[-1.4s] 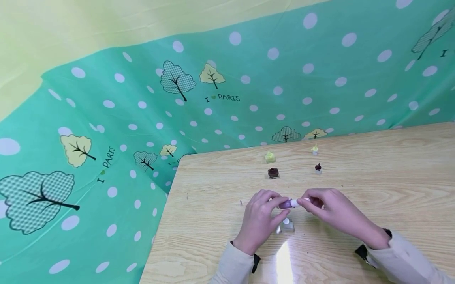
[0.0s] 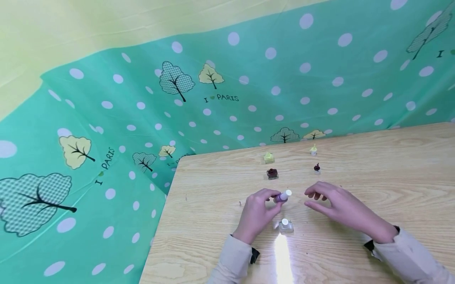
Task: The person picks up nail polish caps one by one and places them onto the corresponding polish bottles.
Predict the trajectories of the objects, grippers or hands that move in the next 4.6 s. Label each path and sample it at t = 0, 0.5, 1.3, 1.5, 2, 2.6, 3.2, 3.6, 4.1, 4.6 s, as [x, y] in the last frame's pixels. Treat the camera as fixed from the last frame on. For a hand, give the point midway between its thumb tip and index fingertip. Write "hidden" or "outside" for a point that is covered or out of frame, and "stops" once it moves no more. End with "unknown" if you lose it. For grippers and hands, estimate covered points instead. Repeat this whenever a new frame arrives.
left hand: [280, 201] [280, 203] [282, 206] [282, 207] [272, 198] [266, 186] [267, 179] [268, 176] [269, 177] [268, 180]
right hand: [304, 201] [310, 203] [310, 200] [310, 198] [315, 191] [320, 179] [318, 173] [316, 174] [314, 175] [315, 178]

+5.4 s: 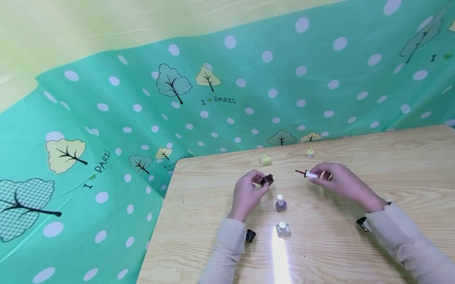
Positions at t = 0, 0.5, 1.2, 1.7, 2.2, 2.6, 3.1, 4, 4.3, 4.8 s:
dark red nail polish bottle: [267, 181] [267, 183] [270, 188] [272, 190] [273, 190] [274, 191] [276, 194] stops
white cap with dark red brush: [310, 175] [302, 178] [297, 184] [294, 186] [291, 187] [289, 189] [288, 193] [288, 192] [288, 194] [286, 195]
left hand: [265, 182] [266, 183] [271, 188] [271, 191] [274, 192] [276, 193] [277, 195] stops
right hand: [309, 180] [301, 182] [295, 187] [292, 190] [288, 192] [285, 193] [289, 198] [287, 196] [288, 198] [292, 199]

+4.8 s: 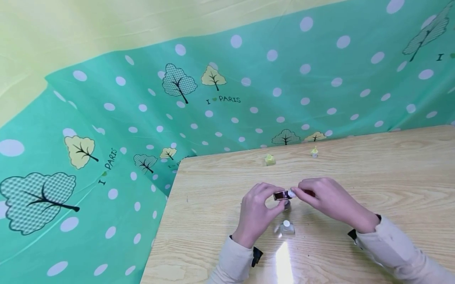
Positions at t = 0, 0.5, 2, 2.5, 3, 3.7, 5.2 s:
dark red nail polish bottle: [280, 195] [278, 194] [279, 195] [281, 196] [283, 197] [282, 194] [273, 185]
white cap with dark red brush: [292, 193] [293, 191] [294, 192] [294, 193] [294, 194] [293, 191] [281, 181]
left hand: [283, 197] [281, 196] [282, 196] [284, 197] [287, 198] [286, 195] [273, 187]
right hand: [297, 197] [294, 195] [293, 197] [293, 197] [295, 197] [294, 195] [293, 186]

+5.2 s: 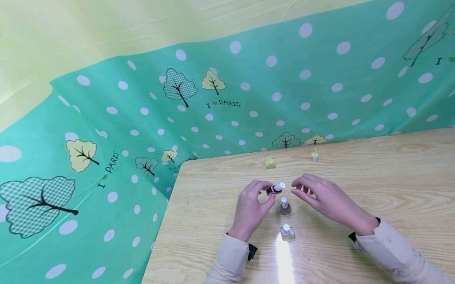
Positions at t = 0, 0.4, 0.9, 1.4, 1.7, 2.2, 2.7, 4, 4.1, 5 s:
dark red nail polish bottle: [272, 190] [271, 195] [270, 202] stops
white cap with dark red brush: [280, 186] [274, 191] [272, 198] [269, 200] stops
left hand: [272, 192] [268, 197] [266, 204] [265, 208] [262, 207] [257, 198] [258, 192] [263, 167] [265, 167] [267, 167]
right hand: [292, 191] [298, 195] [304, 197] [307, 197] [309, 195] [312, 188] [314, 181] [314, 160] stops

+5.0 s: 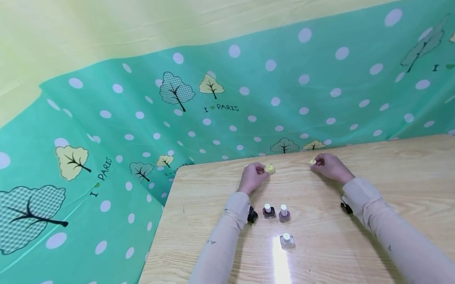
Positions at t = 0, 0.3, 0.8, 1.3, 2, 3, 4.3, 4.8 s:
yellow nail polish bottle: [269, 169] [267, 169] [265, 168] [261, 173] [265, 181] [273, 193] [280, 201] [283, 206]
white cap with yellow brush: [313, 162] [313, 162] [313, 163] [310, 166] [311, 176] [303, 188] [295, 199] [297, 204]
left hand: [266, 172] [263, 172] [261, 173] [258, 175] [262, 183] [271, 195] [280, 203] [283, 208]
right hand: [311, 167] [312, 167] [312, 168] [310, 172] [308, 179] [303, 192] [293, 203] [297, 207]

